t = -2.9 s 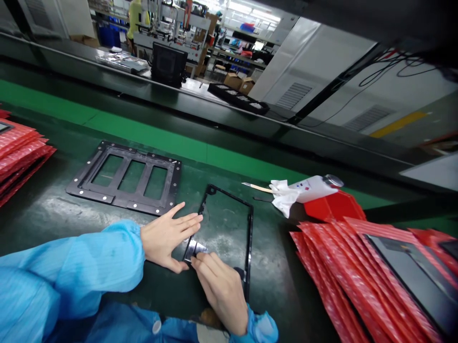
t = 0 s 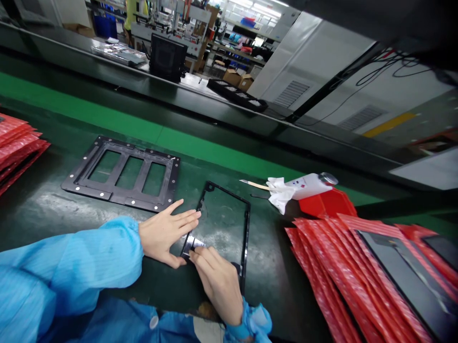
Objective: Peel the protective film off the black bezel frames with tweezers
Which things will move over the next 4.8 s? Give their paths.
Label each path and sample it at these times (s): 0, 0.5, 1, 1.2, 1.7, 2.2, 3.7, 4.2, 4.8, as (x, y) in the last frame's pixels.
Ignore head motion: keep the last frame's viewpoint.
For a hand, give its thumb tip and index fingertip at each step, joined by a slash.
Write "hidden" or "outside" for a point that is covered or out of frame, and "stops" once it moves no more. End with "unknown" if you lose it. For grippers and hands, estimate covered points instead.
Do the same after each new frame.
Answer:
metal tweezers: (195, 249) (187, 259) (195, 248) (187, 260) (195, 248) (188, 258) (188, 262) (191, 256) (193, 256)

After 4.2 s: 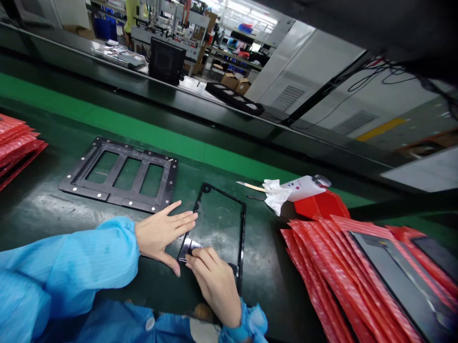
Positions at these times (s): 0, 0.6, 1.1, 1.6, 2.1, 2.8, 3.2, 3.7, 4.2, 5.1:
metal tweezers: (188, 256) (190, 256) (197, 248) (200, 237) (200, 227) (195, 231) (196, 231) (196, 231) (195, 231) (196, 235)
left hand: (182, 272)/(200, 224) (182, 272)/(200, 225) (190, 253)/(186, 250) (182, 221)/(190, 219) (186, 250)/(201, 213) (192, 260)/(200, 213) (193, 261)/(201, 214) (191, 266)/(202, 214) stops
right hand: (190, 261)/(185, 259) (196, 258)/(190, 260) (198, 255)/(193, 252) (204, 239)/(199, 239) (205, 226)/(201, 231) (200, 235)/(195, 241) (200, 233)/(197, 239) (200, 233)/(196, 239) (199, 234)/(195, 238) (199, 235)/(197, 243)

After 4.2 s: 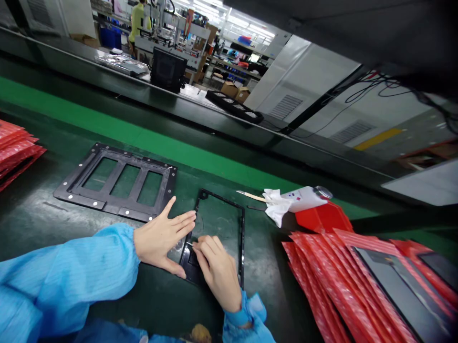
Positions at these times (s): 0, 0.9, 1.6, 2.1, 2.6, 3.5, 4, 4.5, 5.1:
metal tweezers: (193, 244) (194, 248) (193, 250) (193, 247) (193, 246) (192, 248) (193, 245) (192, 252) (191, 255)
right hand: (198, 248)/(193, 252) (197, 249)/(195, 257) (196, 252)/(194, 258) (197, 250)/(194, 255) (197, 249)/(193, 254) (197, 250)/(193, 254) (197, 249)/(193, 253) (196, 253)/(191, 256) (194, 256)/(191, 261)

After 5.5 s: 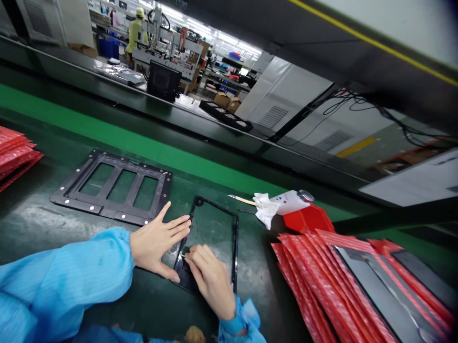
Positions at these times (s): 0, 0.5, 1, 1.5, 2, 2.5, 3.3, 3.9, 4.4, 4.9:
metal tweezers: (185, 255) (186, 255) (185, 256) (187, 251) (184, 258) (184, 260) (182, 262) (183, 261) (191, 245) (191, 240)
right hand: (189, 258)/(186, 263) (188, 258)/(185, 263) (189, 258)/(186, 262) (190, 256)/(186, 261) (188, 263)/(183, 267) (187, 262)/(182, 267) (187, 263)/(183, 267) (186, 263)/(181, 266) (193, 248)/(192, 256) (193, 240)/(191, 245)

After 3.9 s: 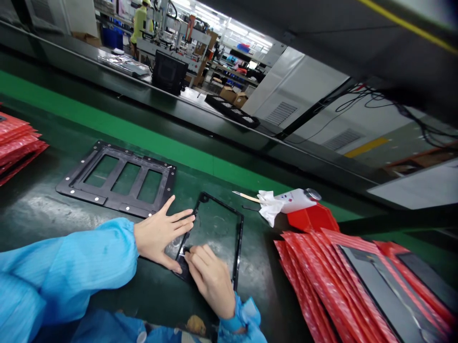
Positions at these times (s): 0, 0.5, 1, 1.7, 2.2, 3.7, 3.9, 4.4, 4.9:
metal tweezers: (185, 254) (194, 239) (195, 234) (193, 234) (193, 235) (200, 230) (200, 231) (198, 228) (195, 228)
left hand: (183, 275)/(198, 226) (182, 276)/(200, 219) (186, 253)/(199, 215) (189, 256)/(198, 216) (188, 256)/(198, 215) (190, 239)/(195, 211) (192, 225)/(188, 222) (188, 220)/(197, 211) (188, 251)/(199, 213)
right hand: (189, 257)/(184, 259) (196, 242)/(194, 250) (196, 234)/(194, 239) (195, 234)/(194, 240) (195, 236)/(192, 238) (197, 230)/(196, 228) (197, 232)/(195, 229) stops

